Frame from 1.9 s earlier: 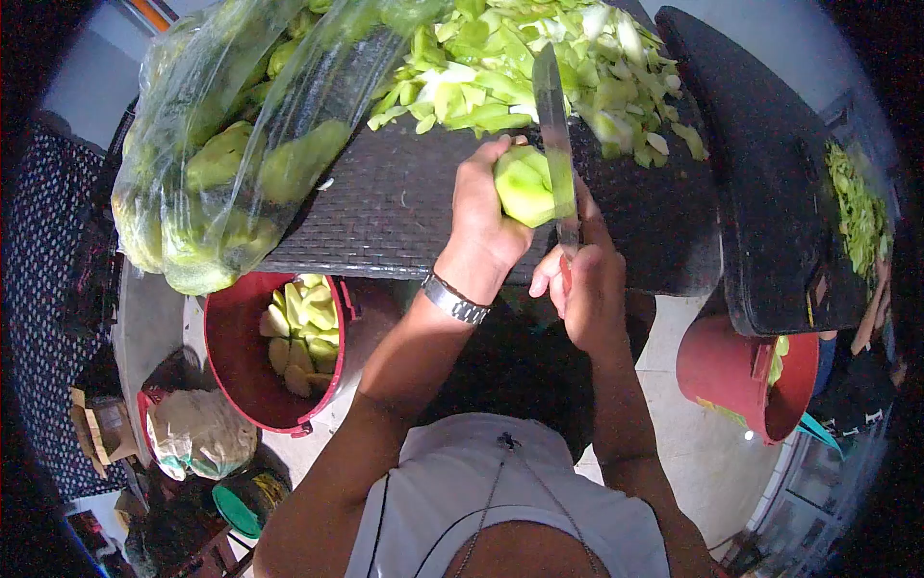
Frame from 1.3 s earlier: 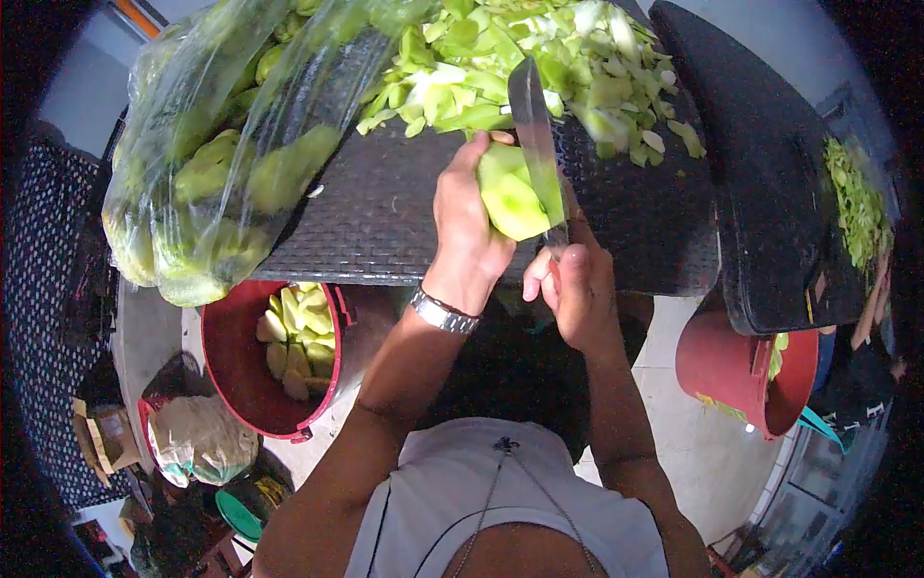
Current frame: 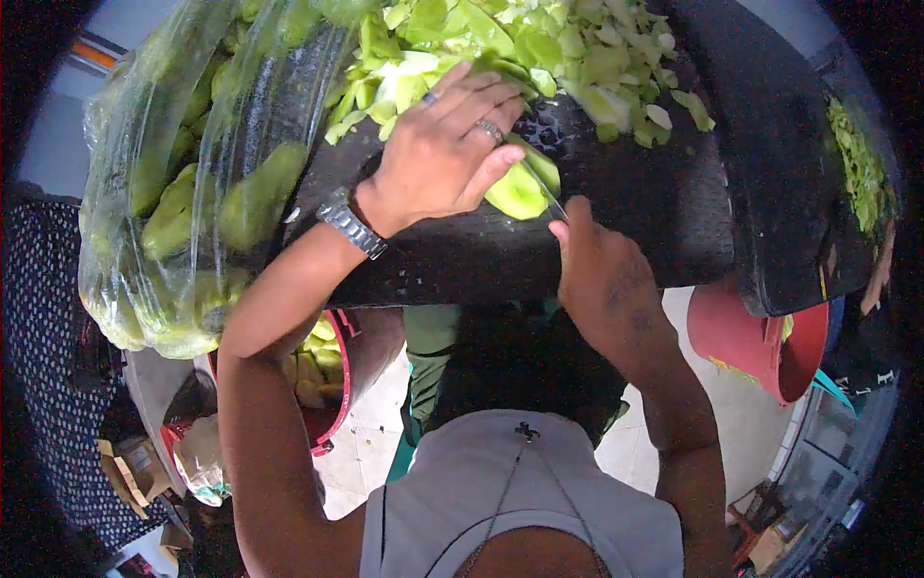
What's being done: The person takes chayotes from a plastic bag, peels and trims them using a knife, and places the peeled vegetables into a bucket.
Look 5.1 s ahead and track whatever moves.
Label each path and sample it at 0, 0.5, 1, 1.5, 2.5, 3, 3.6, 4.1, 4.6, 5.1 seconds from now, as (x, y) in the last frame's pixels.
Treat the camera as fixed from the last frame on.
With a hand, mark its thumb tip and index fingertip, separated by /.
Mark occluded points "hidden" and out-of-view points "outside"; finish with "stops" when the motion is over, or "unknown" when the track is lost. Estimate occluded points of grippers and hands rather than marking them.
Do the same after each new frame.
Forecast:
large knife with red handle: (540, 185) (537, 175) (548, 187) (573, 182) (573, 191) (632, 204) (599, 218) (595, 198) (590, 203) (586, 220)
peeled chayote, first half: (518, 185) (515, 182) (522, 187) (489, 177) (431, 128) (532, 177) (544, 187) (566, 223) (563, 224) (521, 179)
peeled chayote, second half: hidden (534, 160) (548, 163) (627, 153) stops
left hand: (517, 151)/(517, 103) (520, 165)/(499, 111) (537, 168)/(508, 106) (509, 196)/(440, 132) (460, 138)/(377, 79) (480, 117)/(544, 110) (500, 119)/(552, 112) (522, 152)/(591, 162) (521, 164)/(573, 165) (449, 131)/(520, 117)
right hand: (555, 235)/(571, 227) (565, 220)/(574, 198) (550, 217)/(563, 211) (595, 247)/(604, 228) (596, 248)/(611, 236) (638, 250)/(623, 247) (599, 271)/(606, 264) (600, 256)/(607, 223) (609, 243)/(592, 220) (588, 273)/(592, 262)

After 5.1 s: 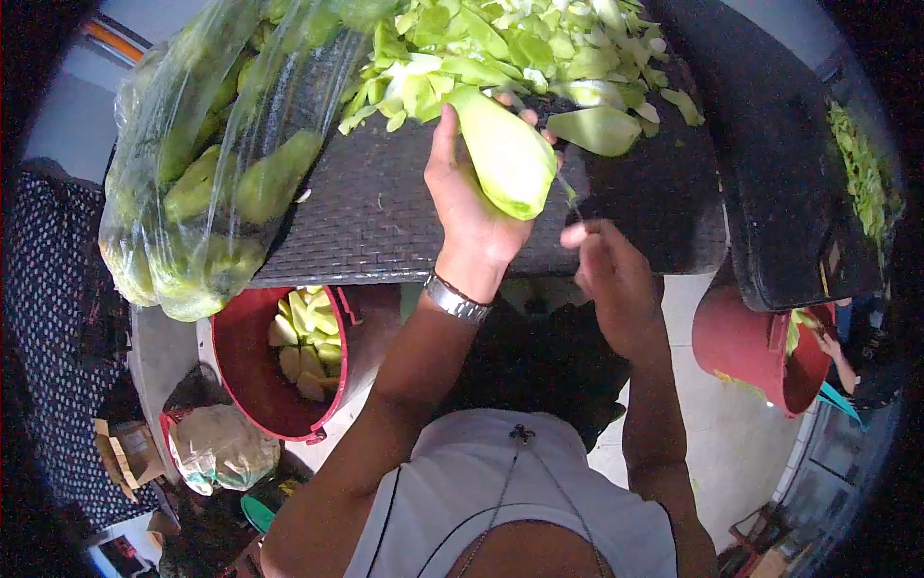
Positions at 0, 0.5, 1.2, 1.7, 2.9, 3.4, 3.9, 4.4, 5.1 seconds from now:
large knife with red handle: (569, 195) (514, 216) (503, 191) (526, 142) (565, 126) (559, 227) (560, 204) (554, 193) (552, 138)
peeled chayote, first half: (505, 155) (528, 164) (545, 195) (528, 184) (476, 177) (484, 175) (518, 208) (517, 205) (496, 166)
left hand: (443, 113)/(505, 100) (465, 100)/(528, 118) (479, 152)/(538, 157) (558, 208)/(521, 133) (446, 134)/(488, 126) (453, 129)/(478, 111) (497, 158)/(523, 140) (535, 188)/(524, 142) (462, 120)/(495, 105)
right hand: (570, 241)/(578, 237) (549, 264)/(568, 257) (539, 239)/(579, 202) (568, 224)/(580, 168) (581, 155)/(574, 164) (576, 278)/(580, 284) (563, 253)/(559, 259) (561, 233)/(549, 244) (578, 145)/(555, 188)

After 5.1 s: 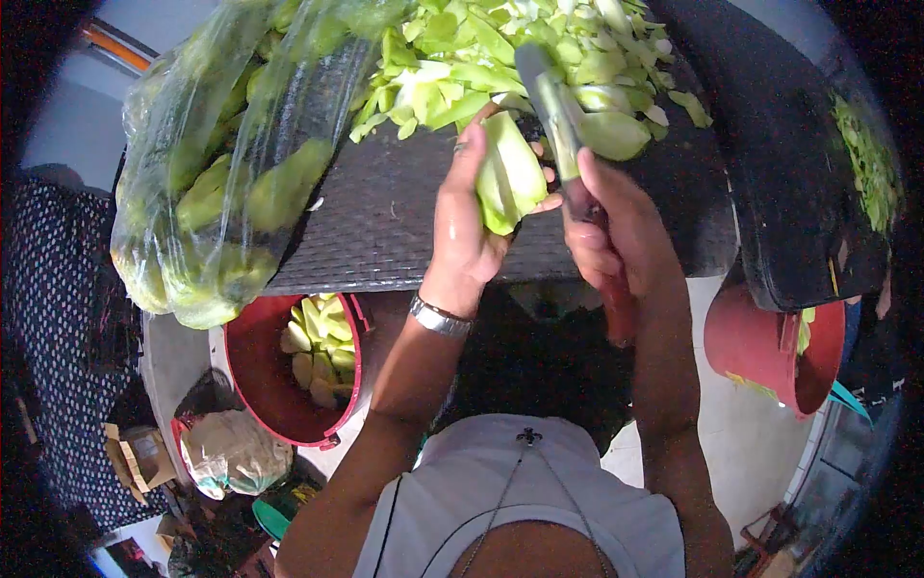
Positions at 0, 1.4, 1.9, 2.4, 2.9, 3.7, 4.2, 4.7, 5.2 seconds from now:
large knife with red handle: (563, 144) (472, 223) (472, 197) (513, 131) (543, 117) (548, 200) (553, 223) (519, 260) (517, 252)
peeled chayote, first half: (508, 173) (491, 172) (526, 190) (522, 190) (493, 175) (471, 176) (479, 180) (474, 178) (494, 191)
left hand: (473, 128)/(505, 112) (426, 140)/(491, 132) (460, 168)/(524, 158) (547, 186)/(514, 137) (465, 152)/(501, 128) (422, 139)/(472, 122) (411, 137)/(475, 122) (399, 142)/(472, 128) (420, 159)/(491, 150)
right hand: (589, 151)/(567, 194) (522, 265)/(544, 248) (515, 249)/(563, 193) (555, 206)/(550, 206) (556, 161)/(560, 185) (570, 260)/(568, 254) (579, 283)/(577, 260) (556, 317)/(569, 296) (544, 311)/(561, 282)

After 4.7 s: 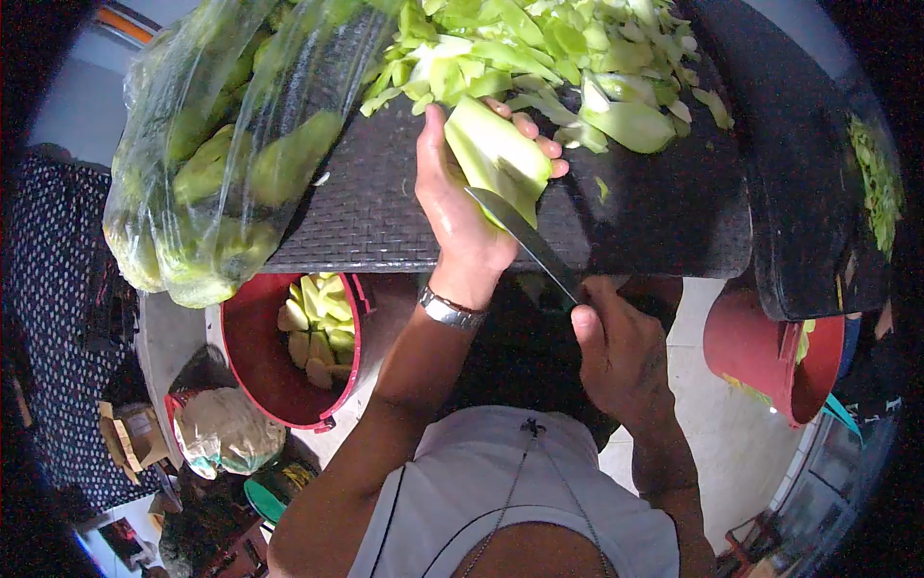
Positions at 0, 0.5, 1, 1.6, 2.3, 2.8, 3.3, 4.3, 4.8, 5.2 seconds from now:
large knife with red handle: (537, 249) (534, 240) (552, 162) (591, 205) (583, 212) (589, 205) (577, 219) (568, 78) (555, 221) (552, 221)
peeled chayote, first half: (498, 159) (519, 174) (534, 178) (529, 179) (535, 188) (556, 192) (536, 183) (483, 170) (483, 164) (497, 176)
left hand: (418, 115)/(499, 106) (441, 135)/(517, 131) (585, 201)/(529, 123) (493, 135)/(528, 135) (519, 137)/(538, 118) (533, 137)/(563, 127) (562, 162)/(564, 142) (442, 126)/(495, 125) (448, 116)/(468, 93) (483, 131)/(487, 107)
right hand: (574, 311)/(586, 290) (560, 304)/(578, 274) (584, 249)/(574, 250) (606, 254)/(610, 262) (595, 267)/(598, 262) (589, 261)/(587, 257) (592, 254)/(575, 256) (598, 132)/(617, 129) (588, 270)/(587, 257) (578, 272)/(578, 268)

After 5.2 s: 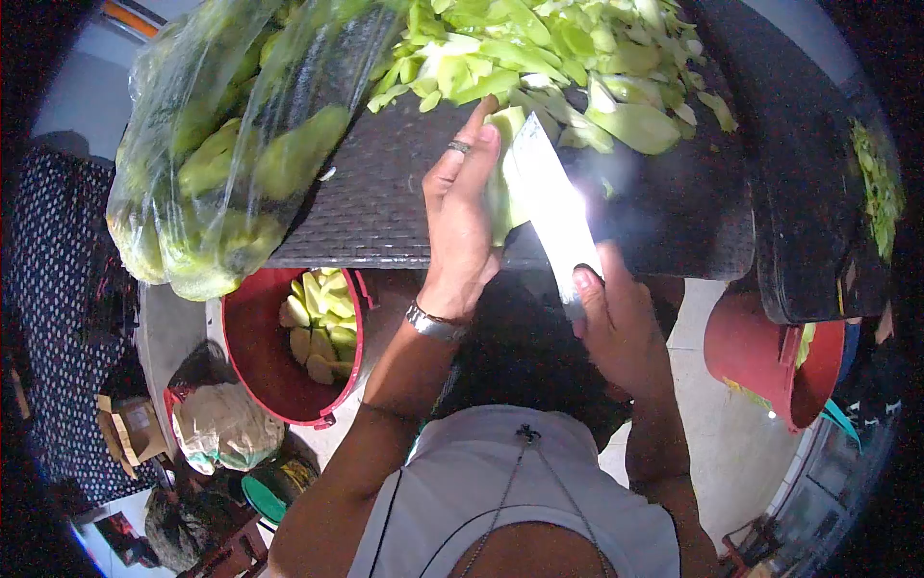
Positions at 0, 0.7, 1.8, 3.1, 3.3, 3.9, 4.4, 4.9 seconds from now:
large knife with red handle: (559, 220) (556, 233) (597, 201) (673, 59) (703, 80) (766, 162) (746, 129) (596, 205)
peeled chayote, first half: (505, 173) (516, 179) (516, 170) (278, 325) (280, 333) hidden hidden hidden
peeled chayote, second half: (637, 127) (637, 127) (637, 127) (637, 127) (637, 127) (656, 143) (680, 108) (649, 163)
left hand: (492, 128)/(496, 105) (506, 127)/(524, 113) (475, 117)/(516, 105) (294, 334)/(285, 298) (298, 334)/(281, 296) (651, 157)/(661, 115) (682, 136)/(690, 94) (641, 228)/(650, 208)
right hand: (584, 270)/(583, 266) (581, 271)/(567, 287) (601, 230)/(586, 238) (651, 120)/(654, 111) (691, 131)/(691, 129) (748, 212)/(734, 236) (729, 168)/(733, 179) (629, 266)/(672, 140)

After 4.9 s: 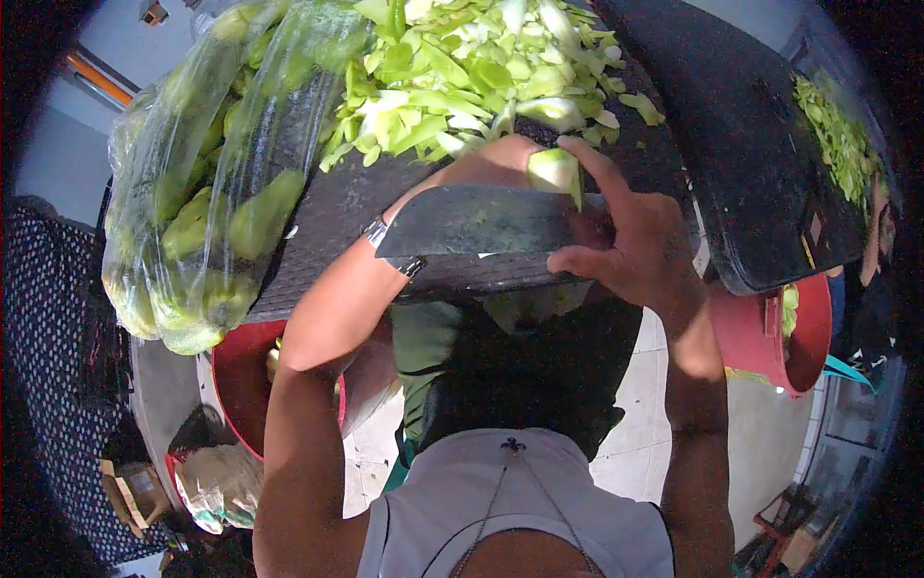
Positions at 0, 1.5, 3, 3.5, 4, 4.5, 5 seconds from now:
large knife with red handle: (505, 221) (510, 106) (538, 225) (543, 209) (517, 180) (470, 231) (462, 216)
peeled chayote, second half: (556, 173) (439, 180) (473, 201) (514, 224) (451, 172) (465, 185) (488, 204)
left hand: (559, 233)/(568, 213) (379, 148)/(416, 140) (439, 156)/(472, 152) (479, 179)/(531, 176) (408, 145)/(465, 131) (407, 164)/(472, 160) (457, 195)/(491, 182)
right hand: (543, 268)/(571, 147) (542, 151)/(560, 165) (550, 278)/(557, 287) (552, 258)/(544, 249) (541, 280)/(548, 234) (498, 283)/(534, 273) (506, 257)/(522, 250)

